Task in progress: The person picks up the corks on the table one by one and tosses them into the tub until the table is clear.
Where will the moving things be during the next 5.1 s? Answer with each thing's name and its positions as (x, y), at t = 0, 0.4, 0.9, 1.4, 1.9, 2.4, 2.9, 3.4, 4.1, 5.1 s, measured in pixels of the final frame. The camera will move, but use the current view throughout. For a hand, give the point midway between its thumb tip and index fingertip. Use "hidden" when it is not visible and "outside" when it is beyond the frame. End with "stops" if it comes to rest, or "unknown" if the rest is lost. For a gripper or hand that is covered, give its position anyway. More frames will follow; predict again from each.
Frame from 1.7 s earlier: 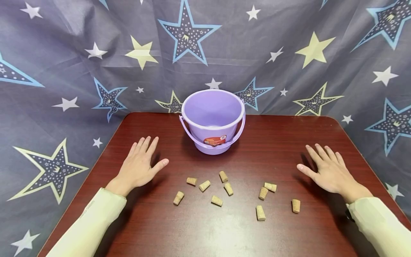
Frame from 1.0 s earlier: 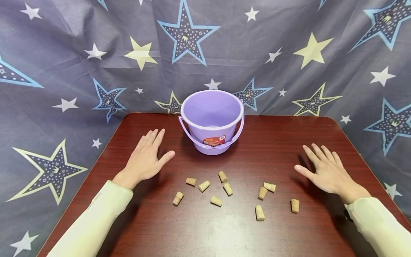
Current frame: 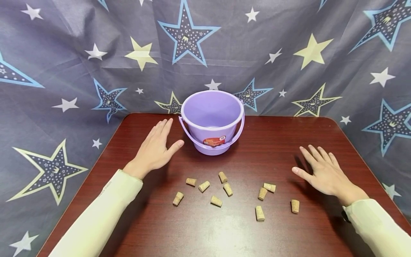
left hand: (172, 130) (176, 126) (179, 119) (181, 114) (184, 110) stops
right hand: (291, 157) (290, 157) (289, 158) (286, 158) (285, 160) (283, 162) (281, 162) (278, 162) (272, 168) (267, 178)

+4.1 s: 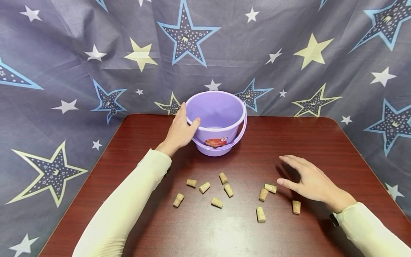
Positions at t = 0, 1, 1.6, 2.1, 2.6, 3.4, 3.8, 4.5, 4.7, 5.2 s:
tan cork: (270, 188) (270, 188) (270, 188) (270, 188) (270, 188) (271, 185) (271, 177) (267, 164) (265, 160) (262, 148)
right hand: (273, 168) (268, 179) (266, 184) (264, 186) (265, 188) (267, 186) (265, 178) (262, 165) (261, 162) (259, 150)

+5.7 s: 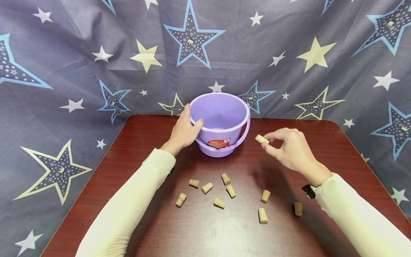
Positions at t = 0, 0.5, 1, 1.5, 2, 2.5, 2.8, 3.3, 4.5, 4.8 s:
tan cork: (262, 140) (257, 131) (252, 124) (247, 119) (243, 116) (240, 115) (237, 114) (234, 114) (219, 128) (219, 128)
right hand: (258, 142) (252, 133) (247, 126) (241, 121) (238, 119) (234, 118) (230, 116) (228, 116) (234, 115) (237, 116)

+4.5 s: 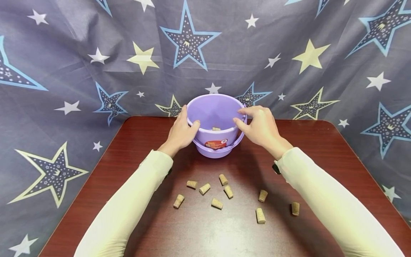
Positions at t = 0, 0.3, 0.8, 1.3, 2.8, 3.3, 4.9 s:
right hand: (231, 116) (234, 117) (238, 122) (240, 129) (251, 148) (252, 153) (255, 171)

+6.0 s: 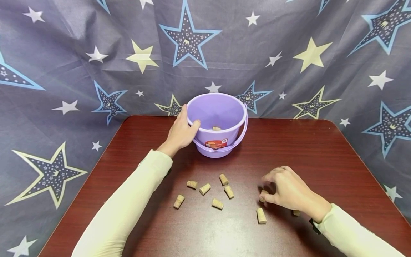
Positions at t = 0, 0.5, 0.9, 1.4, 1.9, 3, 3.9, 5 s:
tan cork: (263, 196) (263, 196) (263, 196) (263, 195) (264, 194) (258, 174) (255, 159) (251, 138)
right hand: (255, 188) (256, 194) (255, 197) (255, 196) (255, 194) (251, 174) (249, 159) (244, 139)

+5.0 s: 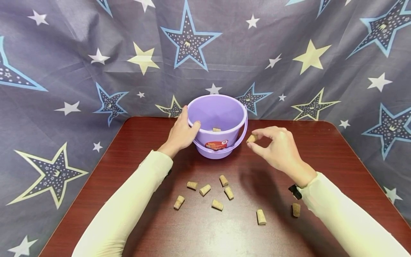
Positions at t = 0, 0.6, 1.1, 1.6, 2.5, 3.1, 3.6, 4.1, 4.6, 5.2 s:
tan cork: (251, 139) (250, 132) (246, 126) (242, 122) (237, 118) (234, 118) (233, 117) hidden hidden hidden
right hand: (245, 139) (243, 132) (239, 126) (235, 122) (230, 119) (228, 119) (226, 118) (226, 117) (229, 116) (233, 120)

